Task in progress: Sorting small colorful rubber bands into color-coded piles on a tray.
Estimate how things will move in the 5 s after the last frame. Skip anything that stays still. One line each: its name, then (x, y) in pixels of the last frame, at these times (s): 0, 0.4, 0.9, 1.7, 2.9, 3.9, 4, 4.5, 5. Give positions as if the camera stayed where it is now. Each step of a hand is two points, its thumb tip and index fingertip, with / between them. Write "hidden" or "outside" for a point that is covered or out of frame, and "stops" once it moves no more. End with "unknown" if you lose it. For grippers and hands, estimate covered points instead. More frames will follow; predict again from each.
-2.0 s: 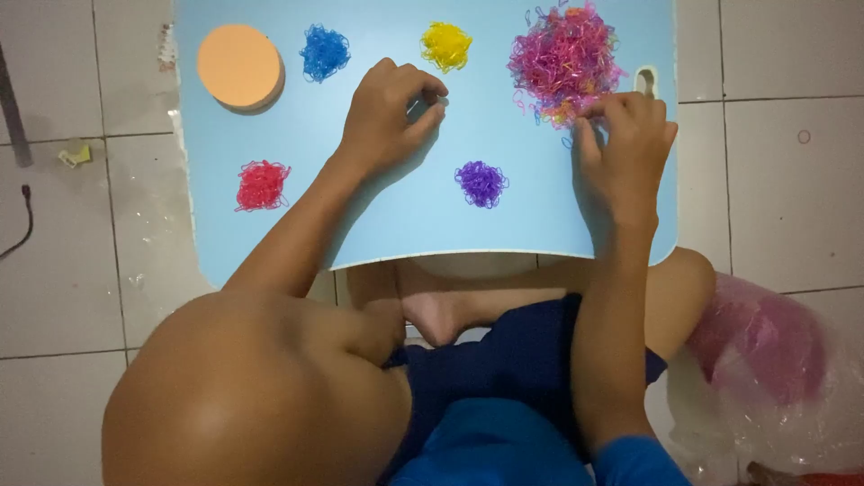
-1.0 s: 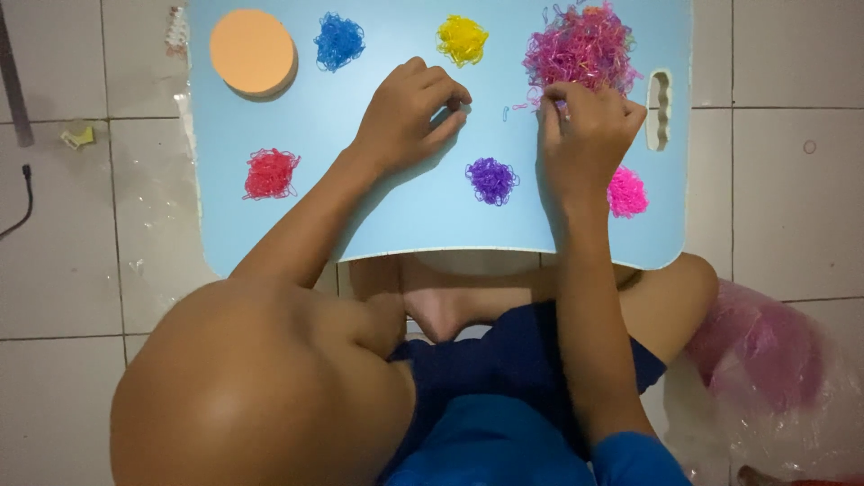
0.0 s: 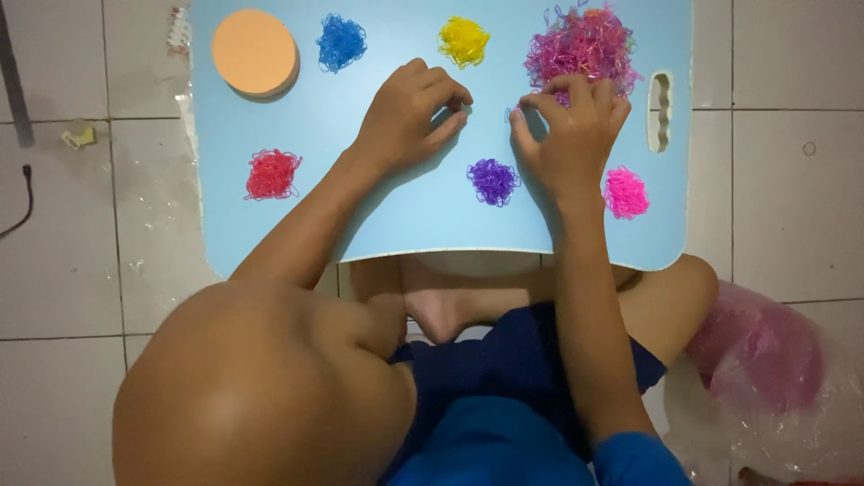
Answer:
red rubber band: (518, 108) (522, 100) (476, 122) (464, 131) hidden hidden hidden hidden hidden
left hand: (462, 112)/(464, 103) (463, 110)/(466, 98) (471, 122)/(465, 115) (458, 128)/(457, 129) (260, 152)/(262, 148) (258, 159)/(263, 145) (258, 150)/(257, 123) outside/(249, 420) outside/(242, 471)
right hand: (514, 103)/(524, 96) (524, 94)/(527, 91) (475, 112)/(486, 118) (505, 115)/(509, 102) (505, 101)/(511, 105) (550, 80)/(548, 83) (563, 78)/(554, 79) (526, 92)/(542, 84) (535, 97)/(544, 89)

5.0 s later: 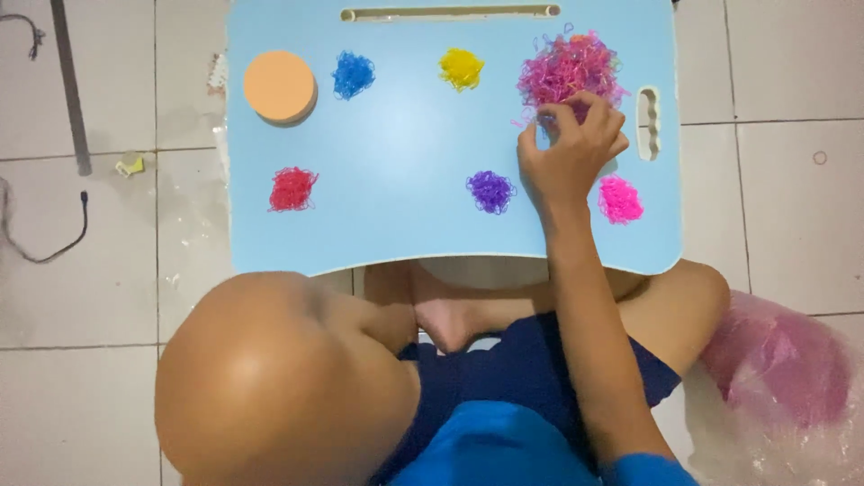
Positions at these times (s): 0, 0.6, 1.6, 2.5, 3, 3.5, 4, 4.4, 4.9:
left hand: outside/(259, 418) (484, 134)/(496, 110) (506, 108)/(508, 110) (503, 124)/(503, 122) (507, 127)/(506, 119) (506, 127)/(501, 124) (507, 122)/(498, 125) (508, 121)/(505, 120) (508, 121)/(507, 119)
right hand: (531, 125)/(537, 117) (540, 123)/(542, 114) (536, 113)/(531, 112) (515, 123)/(516, 125) stops

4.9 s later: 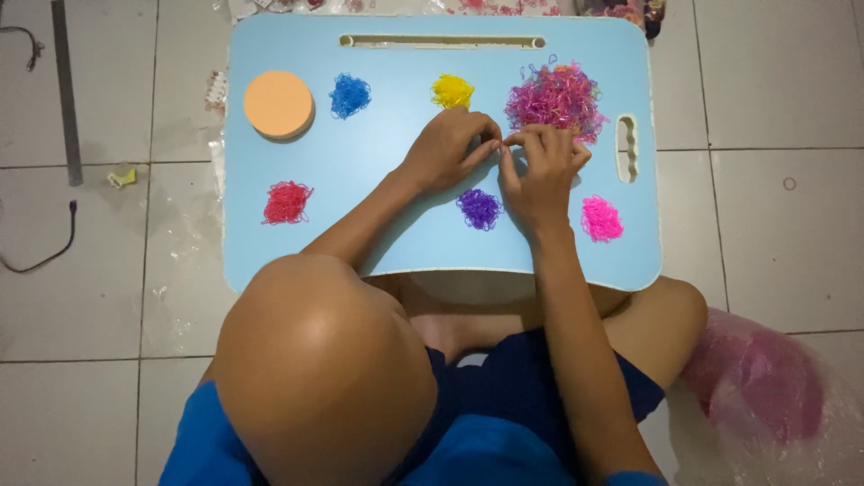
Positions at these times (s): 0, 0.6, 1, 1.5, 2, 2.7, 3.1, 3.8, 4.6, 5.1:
left hand: (495, 143)/(494, 141) (496, 141)/(490, 142) (501, 142)/(492, 141) (421, 113)/(423, 108) (319, 79)/(318, 76) (342, 93)/(339, 83) (339, 85)/(340, 80) (370, 68)/(369, 73) (448, 119)/(436, 119) (369, 78)/(365, 80)
right hand: (504, 143)/(504, 143) (501, 141)/(504, 146) (500, 146)/(504, 150) (504, 148)/(510, 138) (501, 150)/(506, 140) (500, 148)/(505, 140) (500, 149)/(505, 141) (500, 149)/(505, 139) (449, 115)/(453, 116) (564, 105)/(562, 110)

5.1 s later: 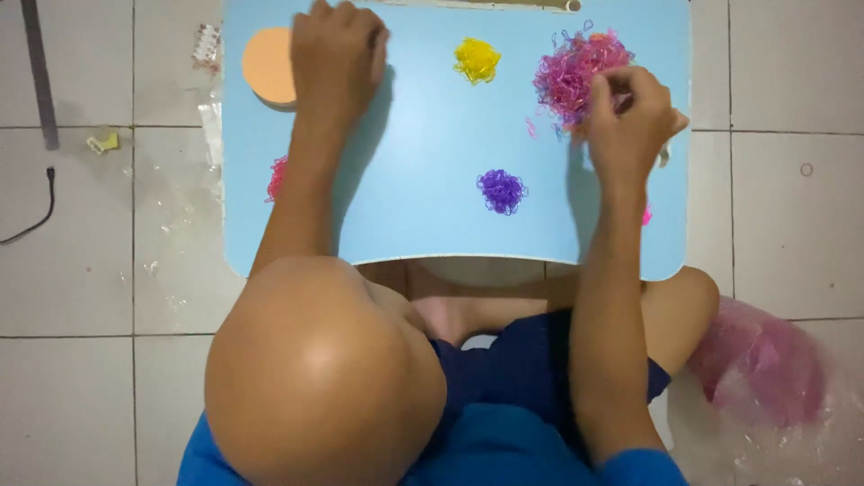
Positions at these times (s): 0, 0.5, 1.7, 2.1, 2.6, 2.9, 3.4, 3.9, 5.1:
blue rubber band: (576, 153) (576, 153) (580, 161) (507, 153) hidden hidden hidden hidden hidden
yellow rubber band: hidden hidden hidden hidden hidden hidden (595, 157) (596, 148) (494, 72)
left hand: (379, 30)/(375, 32) (358, 36)/(353, 34) (425, 78)/(430, 71) (495, 162)/(499, 144) (402, 62)/(405, 60) (362, 39)/(357, 37) (463, 117)/(466, 105) (464, 133)/(468, 118) (466, 136)/(468, 126)
right hand: (598, 77)/(596, 82) (612, 99)/(607, 97) (581, 168)/(584, 165) (513, 157)/(515, 151) (541, 141)/(547, 127) (584, 142)/(582, 134) (597, 170)/(598, 155) (597, 157)/(600, 147) (500, 75)/(503, 72)

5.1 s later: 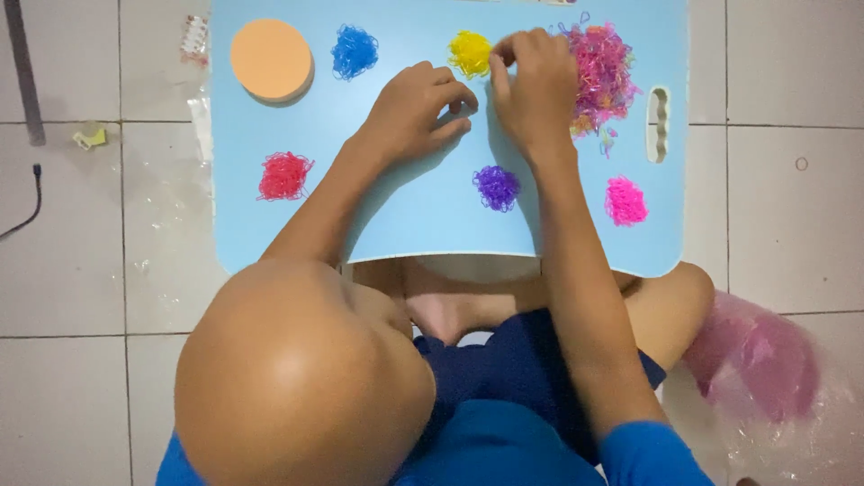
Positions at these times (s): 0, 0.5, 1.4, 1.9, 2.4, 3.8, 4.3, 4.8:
pink rubber band: (527, 120) (527, 120) (527, 120) (580, 153) (629, 184) hidden hidden hidden
right hand: (498, 59)/(501, 56) (550, 93)/(548, 90) (527, 137)/(534, 124) (524, 110)/(531, 110) (634, 188)/(636, 188) (599, 140)/(602, 135) (597, 132)/(601, 129) (602, 131)/(608, 130)

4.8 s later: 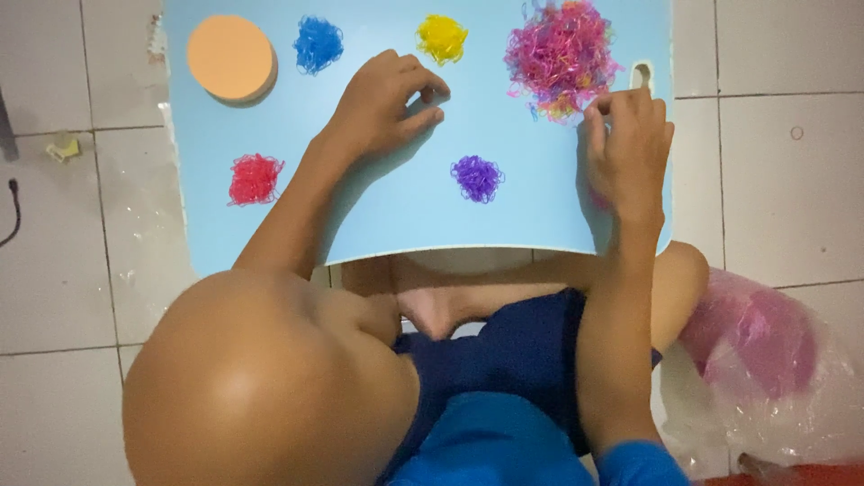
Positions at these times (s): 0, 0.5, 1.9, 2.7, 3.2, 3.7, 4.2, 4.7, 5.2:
right hand: (590, 110)/(596, 109) (559, 132)/(563, 130) (451, 182)/(461, 146) (453, 208)/(467, 147) (468, 170)/(478, 145) (609, 122)/(607, 111) (599, 116)/(604, 115) (599, 122)/(600, 115) (610, 101)/(617, 93)

